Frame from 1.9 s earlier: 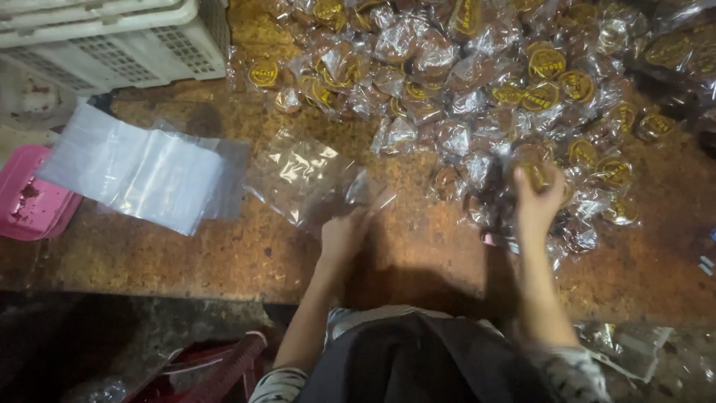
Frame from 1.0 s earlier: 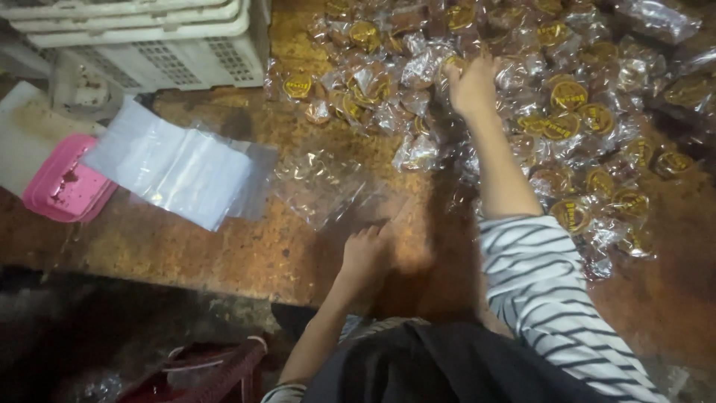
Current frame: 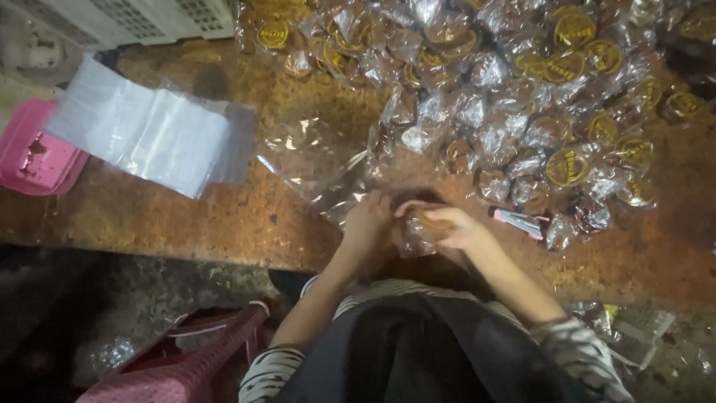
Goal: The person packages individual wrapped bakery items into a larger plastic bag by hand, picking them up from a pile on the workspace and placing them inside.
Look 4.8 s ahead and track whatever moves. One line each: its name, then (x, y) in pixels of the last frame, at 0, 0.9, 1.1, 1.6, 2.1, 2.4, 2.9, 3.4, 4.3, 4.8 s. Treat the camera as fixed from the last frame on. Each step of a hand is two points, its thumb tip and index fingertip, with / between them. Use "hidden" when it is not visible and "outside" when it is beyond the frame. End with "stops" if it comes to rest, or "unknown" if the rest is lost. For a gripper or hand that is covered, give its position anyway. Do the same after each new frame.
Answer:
clear plastic packing bag: (327, 174) (341, 179) (348, 194) (353, 205) (357, 204) (357, 204) (357, 204) (358, 201) (350, 185) (368, 199)
wrapped round cake with yellow label: (425, 226) (368, 206) (363, 197) (353, 205) (358, 210) (358, 210) (358, 210) (358, 210) (358, 210) (326, 178)
wrapped round cake with yellow label: (567, 167) (567, 167) (567, 167) (567, 167) (567, 167) (554, 174) (532, 186) (498, 208) (383, 212) (359, 172)
left hand: (385, 217)/(386, 203) (402, 244)/(409, 232) (406, 269)/(413, 251) (387, 260)/(355, 211) (370, 137)/(360, 118) (389, 143)/(378, 129) (450, 166)/(460, 159) (448, 255)/(454, 223) (411, 248)/(421, 233) (389, 224)/(389, 198)
right hand: (421, 213)/(406, 212) (354, 212)/(365, 184) (351, 201)/(366, 181) (393, 237)/(386, 206) (559, 177)/(574, 168) (580, 173)/(608, 146) (522, 177)/(541, 170) (480, 218)/(486, 202) (425, 224)/(418, 218) (376, 205)/(379, 178)

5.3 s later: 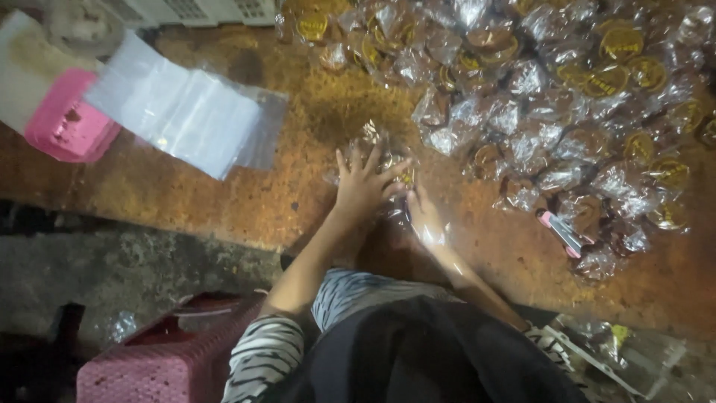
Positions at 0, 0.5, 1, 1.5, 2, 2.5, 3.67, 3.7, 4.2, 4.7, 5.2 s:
clear plastic packing bag: (394, 190) (407, 195) (402, 191) (395, 188) (393, 195) (396, 193) (431, 206) (432, 206) (429, 205) (421, 199) (422, 198)
wrapped round cake with yellow label: (360, 162) (356, 164) (356, 169) (355, 172) (353, 177) hidden hidden hidden hidden hidden hidden
wrapped round cake with yellow label: (399, 174) (392, 162) (380, 157) (378, 153) (374, 169) (378, 162) (423, 154) stops
left hand: (409, 192)/(414, 163) (411, 196)/(409, 157) (375, 156)/(371, 141) (361, 150)/(359, 150) (362, 153)/(357, 151) (389, 183)/(389, 154) (411, 175)/(424, 147) (410, 175)/(425, 148) (408, 177)/(421, 147) (412, 217)/(404, 154) (398, 177)/(395, 140)
right hand: (409, 196)/(419, 177) (415, 198)/(412, 178) (393, 184)/(396, 180) (376, 189)/(377, 171) (374, 209)/(366, 187) (386, 195)/(389, 187) (414, 200)/(416, 195) (417, 199)/(419, 193) (407, 203)/(411, 201) (402, 203)/(397, 196) (417, 197)/(423, 185)

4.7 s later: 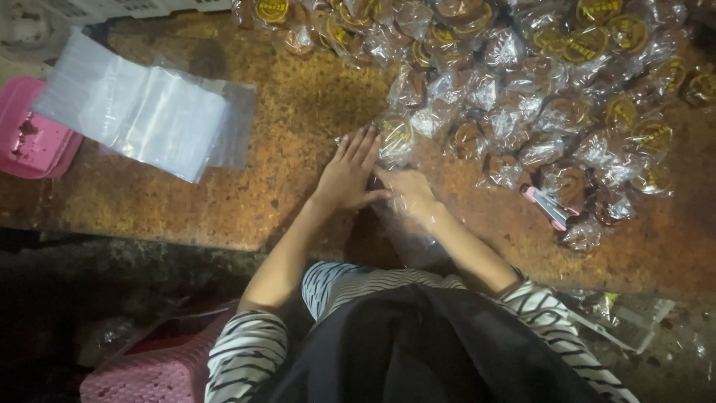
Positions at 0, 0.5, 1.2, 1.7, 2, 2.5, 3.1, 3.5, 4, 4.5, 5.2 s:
clear plastic packing bag: (401, 185) (402, 184) (415, 182) (419, 179) (424, 182) (401, 173) (401, 173) (404, 176) (393, 174) (394, 172) (407, 188)
wrapped round cake with yellow label: (394, 137) (394, 137) (394, 137) (389, 128) (387, 123) (386, 127) stops
wrapped round cake with yellow label: hidden hidden hidden hidden hidden hidden (481, 145) (502, 237) (539, 243) (466, 241) (398, 169)
left hand: (395, 203)/(382, 137) (378, 162)/(372, 124) (372, 143)/(366, 135) (391, 150)/(389, 111) (393, 152)/(385, 110) (415, 121)/(419, 102) (482, 127)/(465, 117) (465, 243)/(461, 243) (456, 237)/(451, 223) (448, 237)/(444, 226) (477, 272)/(489, 263)
right hand: (384, 188)/(380, 181) (400, 180)/(405, 167) (375, 181)/(377, 173) (387, 197)/(386, 182) (501, 228)/(492, 223) (604, 123)/(621, 100) (479, 135)/(494, 122) (495, 246)/(494, 234) (563, 233)/(532, 219) (475, 230)/(458, 231) (389, 176)/(406, 163)

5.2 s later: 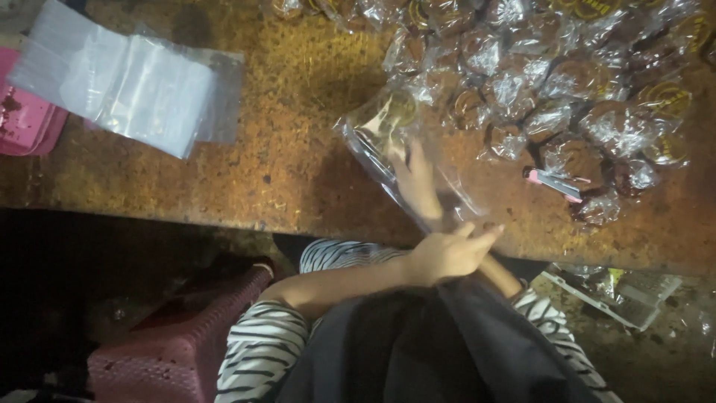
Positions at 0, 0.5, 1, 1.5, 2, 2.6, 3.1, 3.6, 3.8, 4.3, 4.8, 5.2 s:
clear plastic packing bag: (405, 162) (406, 160) (405, 153) (402, 134) (402, 135) (388, 125) (382, 122) (393, 117) (387, 124) (381, 127) (378, 119) (392, 125)
wrapped round cake with yellow label: (365, 134) (360, 128) (355, 121) (350, 114) (347, 110) (344, 105) (336, 102) hidden hidden hidden hidden (333, 97)
wrapped round cake with yellow label: (395, 109) (385, 103) (378, 98) (361, 79) (361, 79) (361, 79) (361, 79) (354, 69) (355, 72) (357, 78) (354, 70) (354, 70)
wrapped round cake with yellow label: (397, 146) (400, 152) (392, 146) (385, 117) (388, 122) (391, 112) (389, 111) (381, 118) (379, 116) (374, 113) (366, 103) (368, 103)
left hand: (477, 250)/(489, 240) (408, 153)/(417, 126) (401, 151)/(409, 121) (356, 128)/(345, 91) (350, 122)/(364, 107) (332, 91)/(324, 77) (336, 107)/(329, 78) (354, 111)/(358, 79) (352, 110)/(361, 76) (371, 128)/(382, 102) (370, 131)/(380, 107) (408, 93)/(419, 75)
right hand: (388, 152)/(406, 139) (416, 157)/(424, 152) (408, 168)/(407, 159) (384, 157)/(399, 149) (386, 165)/(388, 161) (363, 160)/(368, 115) (364, 154)/(352, 130) (392, 132)/(399, 108) (391, 142)/(388, 122) (381, 151)/(384, 147) (410, 180)/(402, 160) (571, 189)/(554, 182)

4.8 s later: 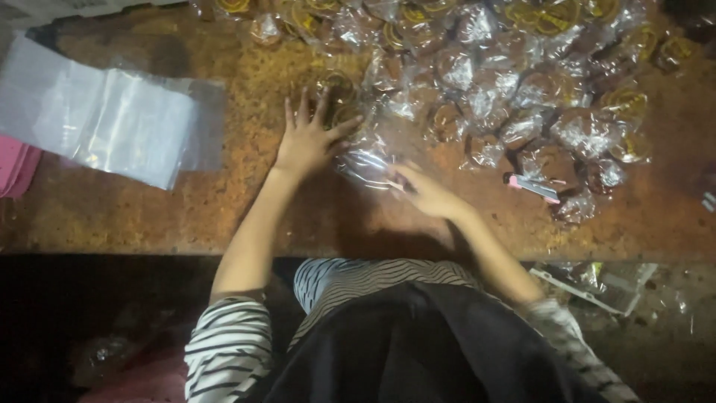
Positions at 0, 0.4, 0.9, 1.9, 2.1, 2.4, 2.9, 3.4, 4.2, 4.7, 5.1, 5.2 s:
clear plastic packing bag: (360, 137) (375, 142) (375, 142) (375, 142) (375, 142) (362, 144) (365, 138) (362, 139) (373, 132) (378, 128) stops
wrapped round cake with yellow label: (622, 109) (622, 109) (617, 106) (518, 187) (494, 206) (491, 226) (441, 193) (378, 148) (395, 138) (387, 129) stops
left hand: (353, 147)/(361, 123) (386, 108)/(397, 90) (417, 103)/(409, 103) (494, 172)/(477, 148) (444, 210)/(442, 183) (411, 203)/(410, 201) (420, 208)/(433, 188) (419, 214)/(445, 191) (386, 150)/(396, 125) (395, 163)/(402, 131) (340, 102)/(338, 84) (339, 103)/(341, 96)
right hand: (396, 192)/(386, 173) (547, 190)/(531, 184) (623, 100)/(671, 78) (505, 184)/(537, 164) (478, 223)/(486, 200) (479, 228)/(483, 197) (446, 176)/(440, 182) (383, 142)/(407, 119) (412, 170)/(417, 174) (389, 164)/(391, 154) (376, 174)/(383, 172) (371, 167)/(367, 146)

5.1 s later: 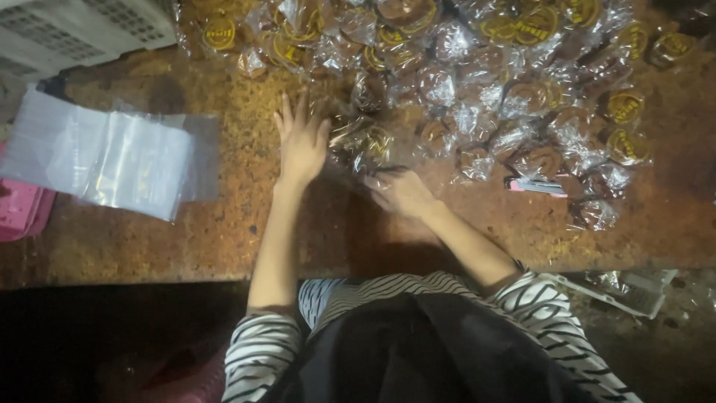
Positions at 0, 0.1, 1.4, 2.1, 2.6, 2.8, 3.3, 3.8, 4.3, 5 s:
clear plastic packing bag: (369, 146) (370, 147) (371, 145) (361, 150) (361, 156) (367, 155) (358, 146) (359, 143) (347, 151) (353, 150)
wrapped round cake with yellow label: (626, 146) (626, 146) (626, 146) (626, 146) (626, 146) (626, 146) (564, 164) (470, 196) (435, 170) (371, 171)
left hand: (328, 124)/(326, 106) (328, 124)/(330, 116) (343, 154)/(338, 117) (372, 166)/(377, 145) (400, 187)/(398, 138) (439, 219)/(454, 201) (411, 194)/(423, 177) (421, 192)/(423, 172) (433, 207)/(434, 184) (425, 229)/(422, 235)
right hand: (370, 190)/(378, 188) (364, 183)/(360, 163) (367, 175)/(360, 160) (386, 168)/(383, 147) (634, 210)/(615, 203) (665, 153)/(657, 154) (559, 165)/(569, 149) (465, 217)/(462, 186) (446, 158)/(437, 166) (380, 177)/(395, 174)

